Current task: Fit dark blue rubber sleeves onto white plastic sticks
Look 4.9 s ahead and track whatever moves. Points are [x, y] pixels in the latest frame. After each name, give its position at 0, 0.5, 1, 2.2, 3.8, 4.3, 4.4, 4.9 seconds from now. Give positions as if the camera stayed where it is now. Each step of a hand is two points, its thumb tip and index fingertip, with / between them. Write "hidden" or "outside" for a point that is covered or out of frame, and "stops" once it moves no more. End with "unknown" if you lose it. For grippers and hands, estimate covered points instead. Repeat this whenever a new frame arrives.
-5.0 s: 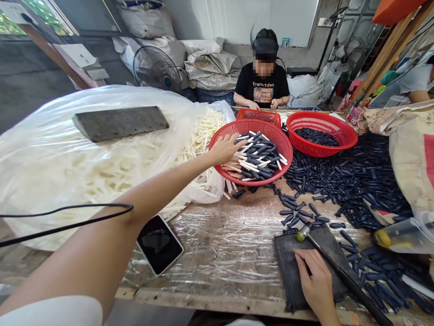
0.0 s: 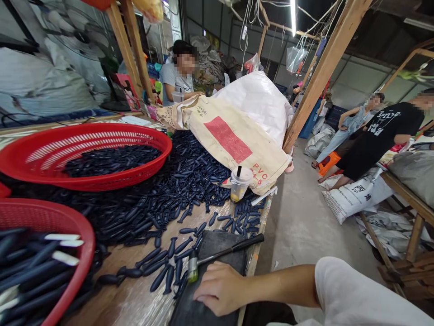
right hand: [197, 302]/[196, 300] [201, 302]/[196, 308] [205, 304]/[200, 311] [203, 313]/[201, 308] [204, 310]/[201, 305] unknown

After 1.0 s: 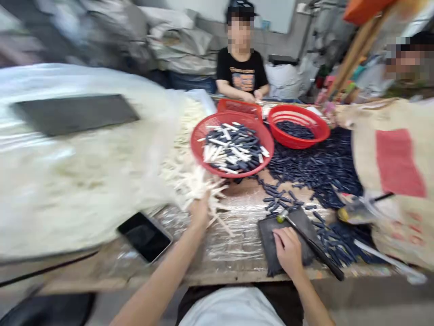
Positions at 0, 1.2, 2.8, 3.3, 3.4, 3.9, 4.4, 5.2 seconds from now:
large clear plastic bag of sticks: [85, 163] [85, 163] [85, 163] [73, 164] [71, 164] [74, 156] [76, 155] [71, 157]
handful of white plastic sticks: [201, 192] [208, 210] stops
handful of white plastic sticks: hidden [163, 161] [204, 186] [199, 187] stops
left hand: [215, 188]/[208, 183] [156, 183]/[166, 161] [196, 182]/[208, 175] unknown

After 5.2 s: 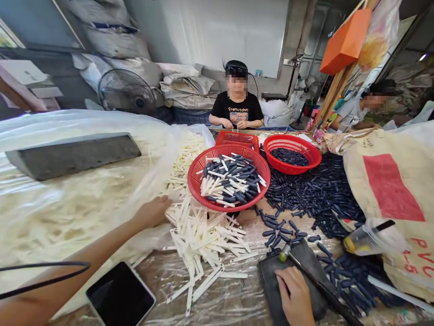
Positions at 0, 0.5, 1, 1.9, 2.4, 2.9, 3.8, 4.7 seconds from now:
smartphone with lilac back: [121, 297] [121, 297] [121, 297] [121, 297] [121, 297] [121, 297] [108, 243] [128, 239]
large clear plastic bag of sticks: [62, 209] [59, 213] [59, 213] [67, 205] [70, 202] stops
handful of white plastic sticks: [205, 249] [220, 249] [226, 254] stops
right hand: [280, 277]/[275, 276] [280, 279]/[276, 277] [281, 284]/[278, 279] [280, 283]/[278, 276] [280, 283]/[279, 276] [280, 283]/[278, 276] [282, 287]/[279, 277] [283, 287]/[279, 277]

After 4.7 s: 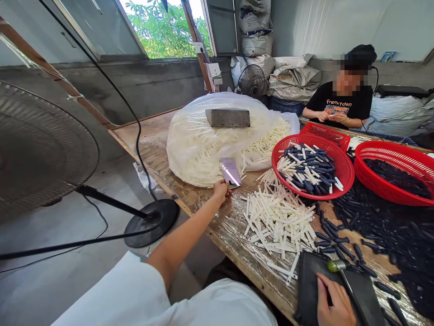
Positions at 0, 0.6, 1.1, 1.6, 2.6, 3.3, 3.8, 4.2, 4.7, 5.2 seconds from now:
smartphone with lilac back: [231, 172] [219, 173] [222, 177] stops
handful of white plastic sticks: [278, 220] [278, 220] [278, 220] [278, 220] [268, 206] stops
handful of dark blue rubber sleeves: hidden hidden hidden hidden hidden [413, 228] outside outside [403, 234] [421, 262]
left hand: [231, 180]/[229, 181] [221, 184]/[218, 184] [277, 177]/[272, 170] [270, 178]/[272, 168] [265, 224]/[270, 205] [264, 220]/[272, 203] [264, 221]/[270, 206] [266, 217]/[269, 201] [267, 216]/[274, 199] [267, 217]/[270, 202]
right hand: [319, 283]/[317, 275] [319, 282]/[317, 276] [319, 281]/[318, 276] [316, 277]/[314, 271] [315, 211]/[315, 204] [412, 212]/[419, 219] outside outside [401, 219]/[415, 218] [428, 238]/outside

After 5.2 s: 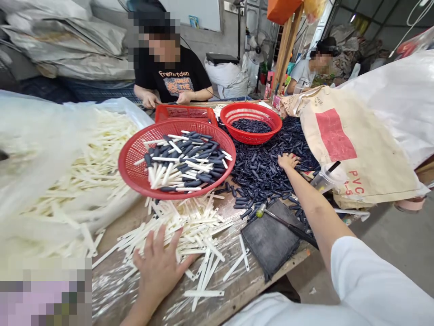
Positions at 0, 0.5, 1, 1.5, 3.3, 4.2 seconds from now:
handful of dark blue rubber sleeves: [285, 168] [279, 182] [270, 193] [252, 199] [288, 82] hidden
left hand: [187, 251]/[178, 233] [186, 254]/[176, 234] [225, 291]/[225, 285] [216, 288]/[219, 278] [205, 298]/[207, 292] [207, 295]/[209, 290]
right hand: [280, 154]/[283, 153] [271, 174]/[267, 172] [262, 196]/[263, 194] [249, 197]/[249, 195] [277, 93]/[271, 94] [271, 185]/[276, 184]

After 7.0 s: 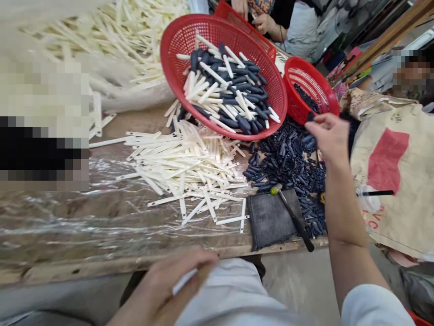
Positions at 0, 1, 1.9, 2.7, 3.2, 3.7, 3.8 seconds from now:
handful of dark blue rubber sleeves: hidden [259, 151] [242, 152] [348, 81] hidden hidden hidden
right hand: [306, 125]/[309, 124] [268, 145]/[263, 142] [247, 149]/[242, 141] [339, 85]/[341, 79] [312, 129]/[309, 130] [294, 150]/[293, 149] [302, 149]/[299, 149]

